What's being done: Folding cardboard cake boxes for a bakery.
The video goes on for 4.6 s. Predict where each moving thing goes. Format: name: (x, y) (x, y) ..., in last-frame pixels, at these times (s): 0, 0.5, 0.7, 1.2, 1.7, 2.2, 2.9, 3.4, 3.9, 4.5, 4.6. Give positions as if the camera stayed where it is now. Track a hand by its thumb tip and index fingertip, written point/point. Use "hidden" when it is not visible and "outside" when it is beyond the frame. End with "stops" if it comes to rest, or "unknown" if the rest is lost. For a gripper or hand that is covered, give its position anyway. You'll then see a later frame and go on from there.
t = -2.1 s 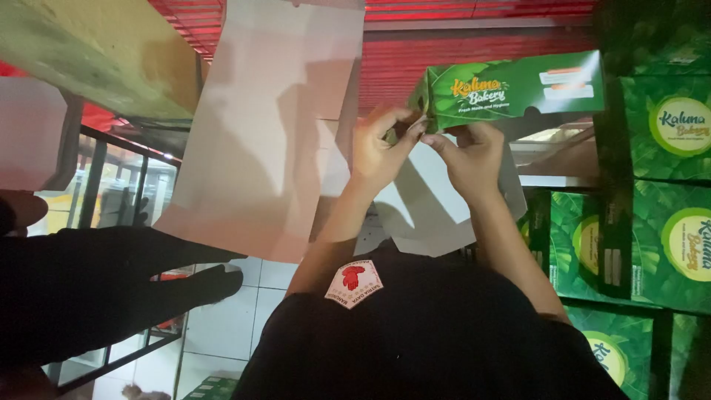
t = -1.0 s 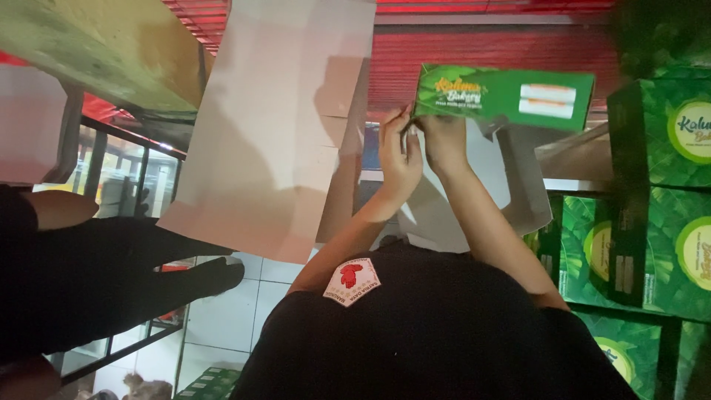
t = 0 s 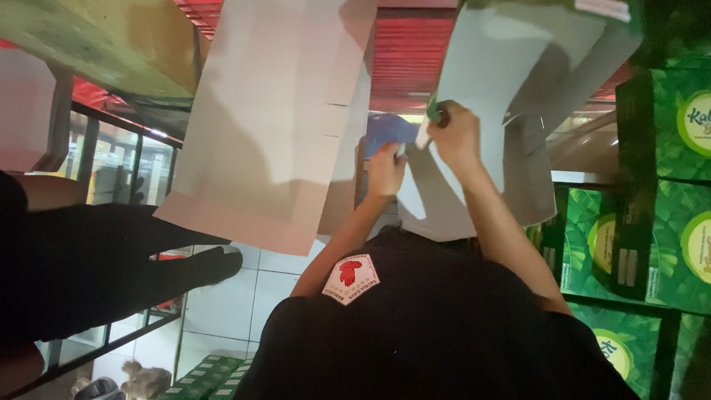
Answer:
green Kaluna Bakery cake box: (500, 111) (506, 125) (507, 125) (507, 122) (509, 110) (493, 150) (496, 140) (471, 108) (468, 89) stops
left hand: (404, 155)/(401, 151) (411, 123)/(412, 128) (411, 121)/(413, 124) (412, 124)/(414, 127) (417, 116)/(416, 117) (409, 130)/(412, 129) (417, 140)/(415, 132) (399, 124)/(392, 104) (407, 150)/(397, 145) (409, 149)/(403, 149) (408, 150)/(402, 152)
right hand: (434, 125)/(434, 121) (432, 138)/(439, 128) (431, 138)/(437, 127) (429, 136)/(433, 126) (434, 112)/(431, 111) (424, 124)/(427, 115) (431, 107)/(426, 117) (424, 194)/(422, 172) (432, 164)/(426, 153) stops

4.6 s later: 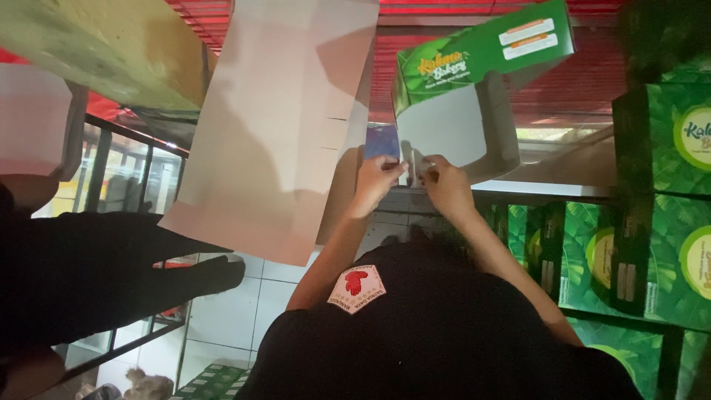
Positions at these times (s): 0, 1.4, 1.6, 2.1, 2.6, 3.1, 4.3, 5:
green Kaluna Bakery cake box: (467, 102) (470, 123) (470, 113) (458, 140) (448, 144) (452, 144) (469, 125) outside
left hand: (406, 163)/(401, 166) (412, 112)/(397, 82) (406, 101)/(395, 111) (399, 104)/(403, 93) (384, 111)/(388, 87) (412, 159)/(393, 130) (415, 170)/(394, 137) (352, 186)/(350, 155)
right hand: (427, 174)/(425, 164) (510, 125)/(515, 115) (519, 105)/(521, 98) (510, 120)/(509, 117) (522, 135)/(521, 107) (471, 168)/(498, 139) (497, 197)/(493, 185) outside

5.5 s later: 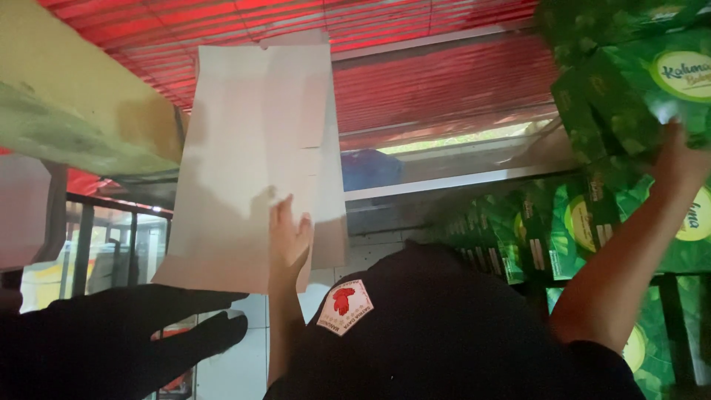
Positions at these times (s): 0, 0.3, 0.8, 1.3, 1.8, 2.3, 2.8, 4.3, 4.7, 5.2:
green Kaluna Bakery cake box: (664, 94) (653, 90) (645, 91) (638, 85) stops
green and white cake box blank: (251, 162) (251, 162) (250, 162) (267, 137) (379, 120) (383, 120) (384, 119) (386, 113) (385, 113) (393, 120)
left hand: (304, 215)/(290, 196) (319, 229)/(303, 208) (298, 223)/(294, 206) (290, 225)/(279, 208) (434, 259)/(434, 203) (410, 222)/(414, 214) (404, 207)/(403, 204) (431, 209)/(436, 204) (432, 205)/(430, 196) (438, 207)/(442, 208)
right hand: (674, 119)/(706, 130) (633, 135)/(695, 119) (635, 145)/(678, 130) (563, 147)/(584, 126) (431, 186)/(427, 192) (429, 195)/(427, 199) (431, 198)/(430, 204) (441, 206)/(439, 210) (438, 203)/(437, 209) (445, 201)/(445, 205)

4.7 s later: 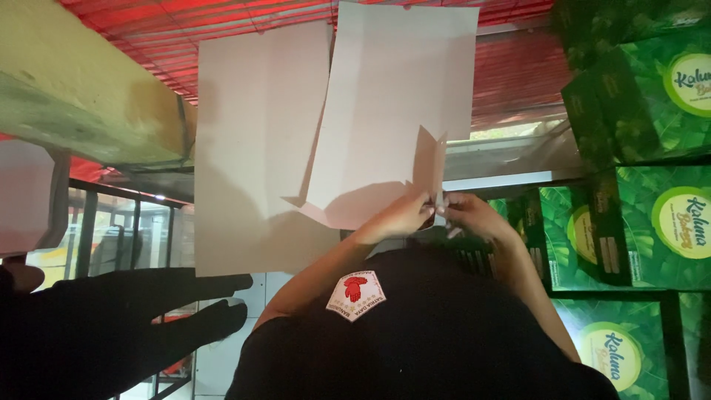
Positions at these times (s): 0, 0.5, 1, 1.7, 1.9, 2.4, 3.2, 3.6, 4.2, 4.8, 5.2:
green and white cake box blank: (389, 114) (397, 122) (403, 127) (392, 137) (394, 129) (393, 131) (386, 129) (390, 140) (387, 146) (389, 146) (388, 141)
left hand: (433, 210)/(432, 200) (439, 213)/(444, 213) (440, 166)/(439, 163) (433, 139)/(437, 136) (436, 139)/(438, 127) (440, 148)/(441, 126) (416, 132)/(413, 126) (432, 164)/(438, 147) (439, 172)/(440, 159) (431, 175)/(438, 148) (438, 176)/(440, 149)
right hand: (440, 209)/(439, 215) (447, 208)/(446, 211) (445, 201)/(456, 177) (444, 191)/(449, 188) (457, 179)/(458, 183) (462, 171)/(458, 172) (454, 174)/(455, 180) (454, 165)/(449, 168) (449, 160)/(444, 161) stops

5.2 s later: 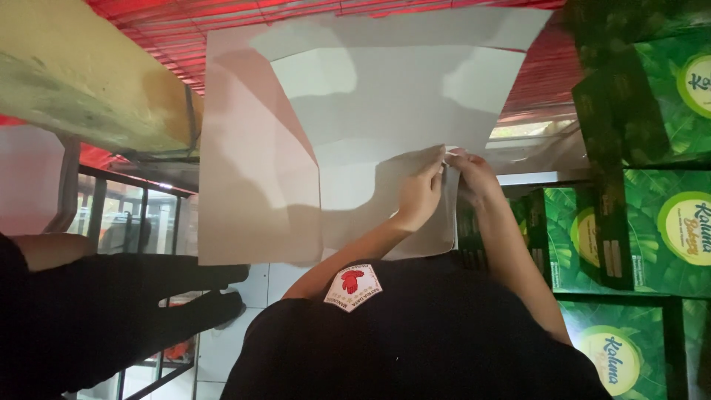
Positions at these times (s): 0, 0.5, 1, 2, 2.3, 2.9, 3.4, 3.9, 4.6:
green and white cake box blank: (391, 136) (392, 133) (398, 135) (391, 152) (385, 152) (374, 153) (378, 150) (378, 151) (372, 154)
left hand: (439, 172)/(443, 145) (439, 155)/(439, 151) (442, 161)/(444, 165) (435, 134)/(438, 110) (409, 139)/(414, 129) (427, 146)/(417, 120) (424, 144)/(418, 136) (430, 146)/(422, 137) (433, 143)/(430, 134)
right hand: (449, 156)/(445, 155) (452, 160)/(448, 159) (470, 151)/(471, 142) (501, 124)/(503, 130) (461, 118)/(463, 124) (444, 125)/(451, 126) (443, 133)/(447, 122) (451, 128)/(457, 128) (452, 130)/(457, 126)

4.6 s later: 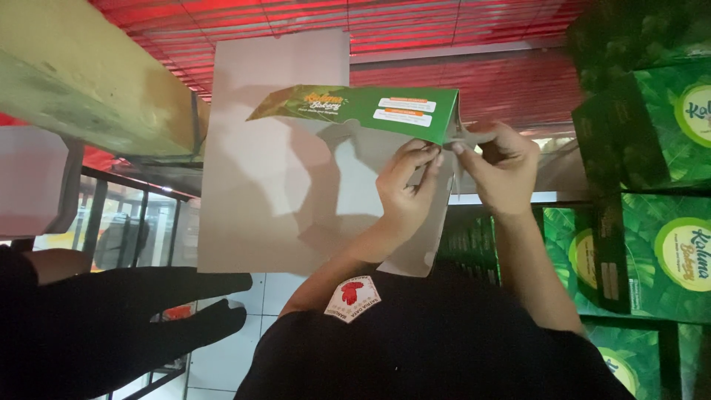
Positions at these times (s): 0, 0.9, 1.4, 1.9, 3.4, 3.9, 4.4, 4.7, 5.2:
green and white cake box blank: (378, 167) (381, 172) (419, 168) (431, 178) (468, 183) (468, 180) (456, 169) (457, 158) (460, 150)
left hand: (438, 158)/(435, 150) (443, 155)/(444, 136) (346, 124)/(335, 115) (378, 145)/(375, 137) (412, 161)/(405, 148) (409, 161)/(406, 156) (407, 168)/(407, 157) (407, 170)/(407, 150) (384, 181)/(374, 167)
right hand: (457, 147)/(463, 143) (440, 173)/(461, 141) (521, 123)/(547, 110) (400, 164)/(401, 156) (429, 172)/(438, 155) (426, 162)/(429, 152) (417, 151)/(415, 147) (408, 146)/(405, 140) (401, 170)/(407, 158)

